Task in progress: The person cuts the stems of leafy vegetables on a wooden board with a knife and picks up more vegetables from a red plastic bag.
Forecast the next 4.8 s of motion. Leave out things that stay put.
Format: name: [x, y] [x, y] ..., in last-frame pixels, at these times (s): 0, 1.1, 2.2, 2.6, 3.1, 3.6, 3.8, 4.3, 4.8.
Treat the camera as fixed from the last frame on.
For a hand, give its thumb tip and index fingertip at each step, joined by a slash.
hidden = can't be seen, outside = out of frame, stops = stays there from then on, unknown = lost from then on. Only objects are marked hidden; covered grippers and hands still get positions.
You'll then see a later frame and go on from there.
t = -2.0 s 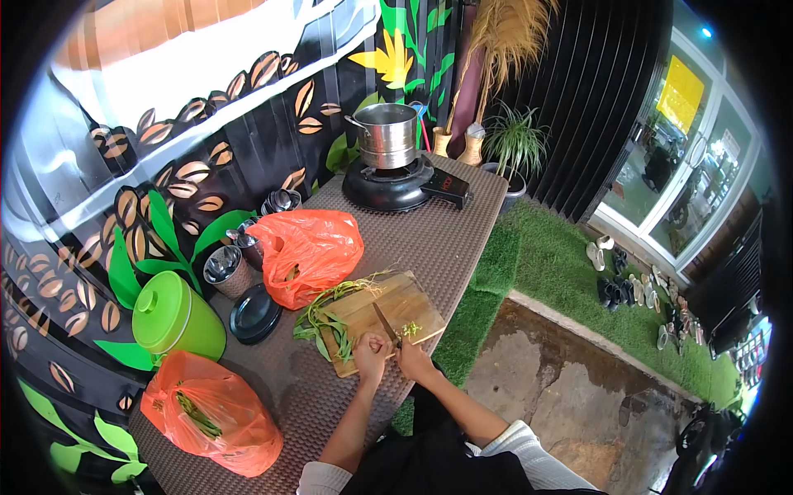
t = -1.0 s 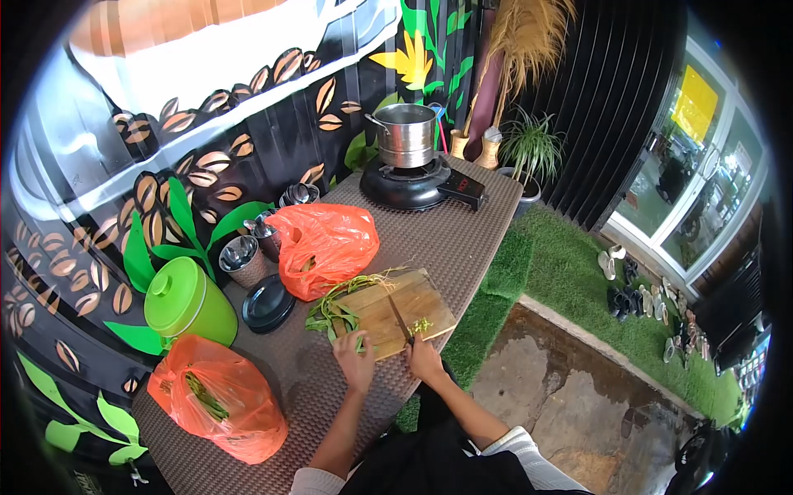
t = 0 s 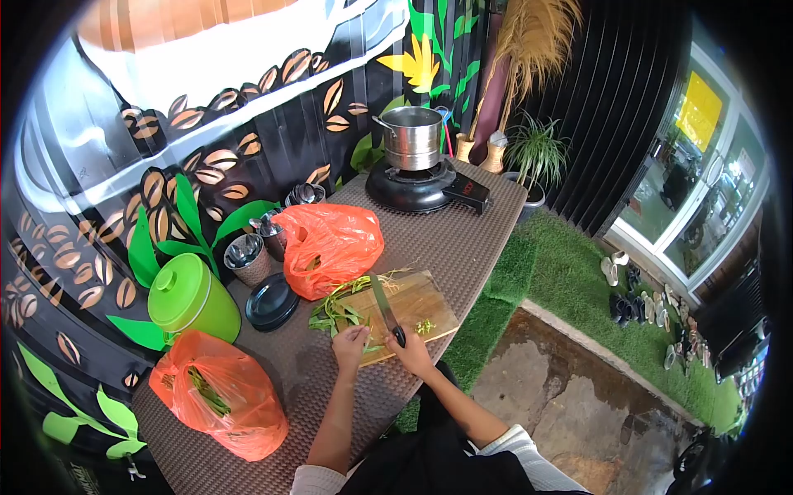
kitchen knife with black handle: [387, 312] [405, 314] [421, 296] [417, 295] [416, 299] [406, 308] [410, 316] [414, 327] [412, 327]
leafy green vegetable sprig: [369, 345] [379, 343] [386, 319] [392, 322] [392, 327] [385, 335] [377, 341] [396, 329] [391, 333]
left hand: [366, 326]/[365, 323] [379, 328]/[376, 327] [377, 313]/[373, 310] [385, 320]/[391, 317] [383, 320]/[392, 316] [383, 320]/[388, 317] [380, 320]/[380, 321] [399, 330]/[399, 320] [383, 333]/[381, 331]
right hand: [389, 334]/[396, 332] [403, 339]/[408, 339] [405, 321]/[410, 324] [401, 322]/[406, 325] [401, 326]/[405, 329] [398, 336]/[399, 335] [413, 337]/[418, 337] [419, 347]/[427, 346] [419, 348]/[429, 342]

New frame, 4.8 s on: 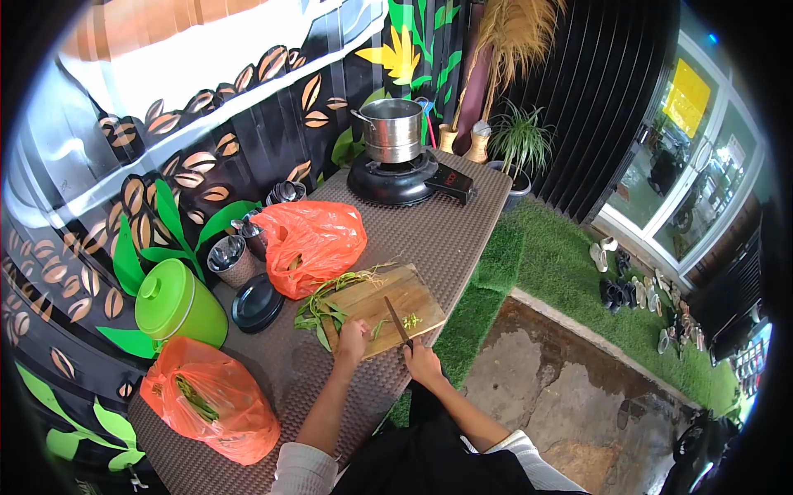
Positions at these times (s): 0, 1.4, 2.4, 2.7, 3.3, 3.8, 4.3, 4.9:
left hand: [369, 330]/[367, 327] [378, 327]/[380, 322] [386, 328]/[387, 324] stops

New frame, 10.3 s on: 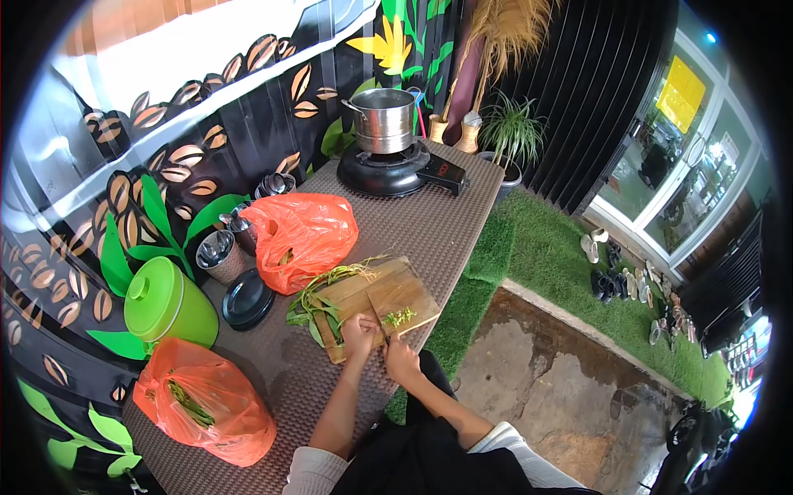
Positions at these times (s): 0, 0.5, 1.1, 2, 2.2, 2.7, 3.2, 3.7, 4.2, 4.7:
kitchen knife with black handle: [378, 317] [375, 315] [373, 314] [378, 314] [375, 312] [330, 324] [341, 310] [365, 299] [379, 320] [381, 320]
leafy green vegetable sprig: hidden hidden hidden [354, 345] [349, 351] [340, 355] [341, 342] [359, 345] [349, 335] [374, 337]
left hand: [375, 324]/[370, 317] [375, 327]/[372, 323] [371, 330]/[368, 326] [342, 343]/[338, 342] [334, 340]/[331, 342] [329, 342]/[326, 342] [344, 337]/[341, 335] [361, 333]/[361, 329] [359, 327]/[355, 325] [380, 330]/[379, 326]
right hand: [385, 343]/[396, 340] [383, 342]/[394, 337] [383, 334]/[392, 330] [386, 334]/[397, 329] [385, 334]/[395, 328] [342, 346]/[347, 336] [353, 330]/[358, 326] [368, 324]/[374, 328] [386, 342]/[398, 337] [392, 347]/[405, 335]

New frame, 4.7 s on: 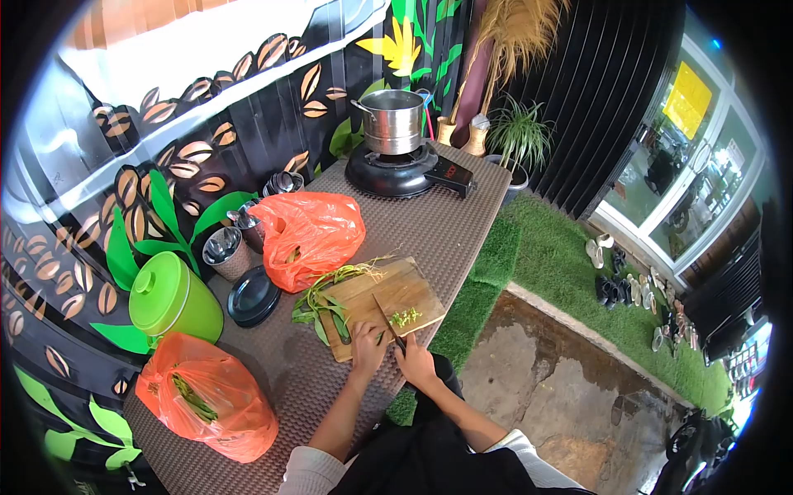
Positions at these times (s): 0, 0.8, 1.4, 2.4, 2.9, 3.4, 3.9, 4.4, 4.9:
right hand: [397, 346]/[410, 335] [390, 340]/[401, 334] [391, 340]/[400, 332] [391, 338]/[403, 335] [388, 345]/[399, 340] [384, 336]/[397, 330] [392, 335]/[401, 331] [391, 343]/[402, 338] [387, 342]/[399, 334]

